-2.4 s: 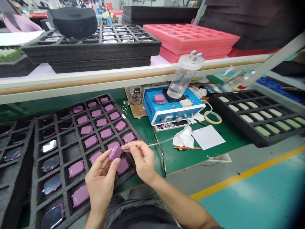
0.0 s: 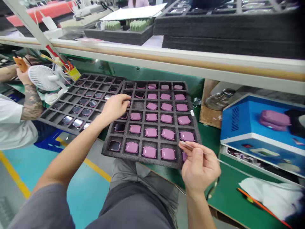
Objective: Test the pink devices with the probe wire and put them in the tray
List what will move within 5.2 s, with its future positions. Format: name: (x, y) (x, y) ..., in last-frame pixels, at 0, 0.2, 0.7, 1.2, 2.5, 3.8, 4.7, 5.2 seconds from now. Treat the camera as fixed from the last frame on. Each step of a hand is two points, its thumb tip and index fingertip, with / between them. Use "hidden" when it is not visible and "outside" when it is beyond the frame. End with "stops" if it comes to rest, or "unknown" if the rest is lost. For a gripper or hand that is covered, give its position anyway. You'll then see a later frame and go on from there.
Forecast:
pink smartwatch body: (140, 95) (140, 96) (158, 115) (172, 133) (174, 135) (172, 133) (172, 133) (173, 136)
probe wire: (193, 149) (193, 149) (195, 146) (197, 144) (195, 144) (199, 140) (200, 142) (195, 143)
left hand: (129, 105)/(133, 102) (139, 99)/(142, 96) (158, 114)/(161, 107) (176, 137)/(169, 127) (179, 141)/(173, 129) (181, 140)/(173, 127) (181, 139)/(172, 127) (180, 142)/(173, 130)
right hand: (197, 148)/(193, 146) (197, 147)/(192, 146) (200, 147)/(194, 144) (202, 147)/(196, 143) (199, 145)/(194, 142) (201, 142)/(195, 139) (202, 142)/(195, 139) (197, 145)/(192, 142)

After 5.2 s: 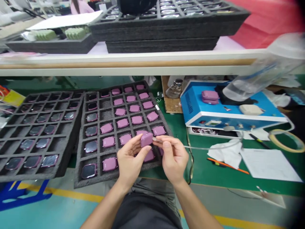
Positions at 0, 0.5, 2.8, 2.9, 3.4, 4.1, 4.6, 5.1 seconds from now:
pink smartwatch body: (147, 139) (146, 137) (107, 115) stops
pink smartwatch body: (104, 94) (104, 94) (140, 143) (144, 140) (142, 138) (145, 138) stops
probe wire: (163, 141) (165, 139) (157, 148) (162, 143) (162, 142) (162, 142) (162, 142) (164, 139)
left hand: (151, 146)/(144, 134) (150, 143)/(141, 132) (146, 149)/(144, 139) (147, 144)/(144, 135) (146, 142)/(137, 131) (150, 144)/(141, 133) (150, 145)/(142, 133) (150, 142)/(140, 131)

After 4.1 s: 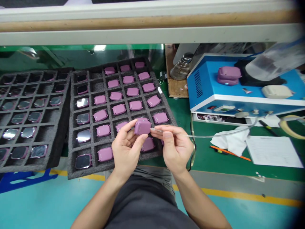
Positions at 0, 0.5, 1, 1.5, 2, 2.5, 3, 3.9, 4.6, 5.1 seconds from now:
pink smartwatch body: (142, 127) (143, 127) (147, 124) (147, 124) (146, 125) (145, 125) (138, 134) (96, 85) stops
pink smartwatch body: (83, 162) (83, 162) (83, 162) (83, 162) (83, 162) (83, 162) (83, 162) (87, 163) (142, 126) (143, 127)
left hand: (149, 134)/(138, 121) (149, 136)/(139, 121) (149, 132)/(137, 119) (149, 132)/(137, 119) (149, 132)/(137, 119) (149, 132)/(137, 119) (138, 136)/(128, 125) (83, 175)/(87, 165) (143, 133)/(138, 122) (148, 130)/(141, 121)
right hand: (166, 132)/(162, 130) (165, 132)/(162, 129) (166, 128)/(161, 126) (167, 128)/(161, 126) (167, 128)/(160, 125) (167, 128)/(160, 126) (169, 132)/(162, 130) (169, 135)/(170, 131) (171, 132)/(165, 129) (167, 131)/(164, 127)

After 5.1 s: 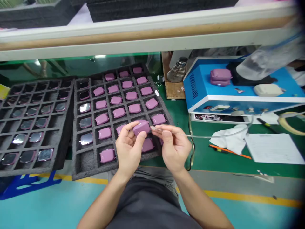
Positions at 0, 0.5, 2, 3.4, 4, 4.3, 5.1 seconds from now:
pink smartwatch body: (142, 128) (143, 129) (144, 127) (144, 128) (143, 128) (143, 128) (90, 79)
probe wire: (163, 130) (162, 130) (165, 127) (166, 127) (166, 126) (165, 127) (160, 136)
left hand: (146, 131)/(140, 123) (148, 132)/(141, 125) (150, 131)/(140, 123) (150, 132)/(142, 122) (150, 132)/(141, 122) (150, 132)/(141, 122) (92, 82)/(91, 77)

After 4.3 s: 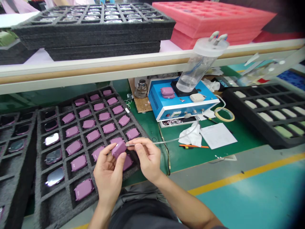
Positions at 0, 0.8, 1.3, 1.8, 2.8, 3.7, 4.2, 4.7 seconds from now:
pink smartwatch body: (119, 149) (63, 110) (70, 112) stops
pink smartwatch body: (55, 177) (55, 177) (61, 186) (105, 155) (128, 148) (125, 145) stops
probe wire: (137, 144) (135, 153) (137, 157) (137, 153) (137, 149) (138, 146) stops
left hand: (125, 152)/(116, 144) (63, 113)/(62, 108) (58, 184)/(63, 174) (101, 163)/(100, 153) (128, 154)/(125, 144) stops
right hand: (137, 145)/(132, 143) (138, 152)/(134, 151) (136, 154)/(135, 152) (139, 151)/(135, 150) (139, 149)/(136, 148) (138, 147)/(133, 145) stops

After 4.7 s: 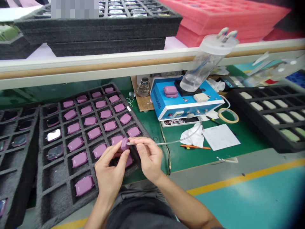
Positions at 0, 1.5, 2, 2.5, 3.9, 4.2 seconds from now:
pink smartwatch body: (125, 144) (61, 215) (60, 206) stops
pink smartwatch body: (55, 152) (55, 152) (70, 162) (96, 162) (126, 147) (126, 147)
probe wire: (138, 144) hidden hidden (137, 156) (138, 147) (138, 147)
left hand: (127, 151)/(124, 141) (47, 219)/(67, 202) (66, 171)/(70, 161) (85, 167)/(90, 154) (125, 154)/(124, 143) (125, 153)/(124, 143)

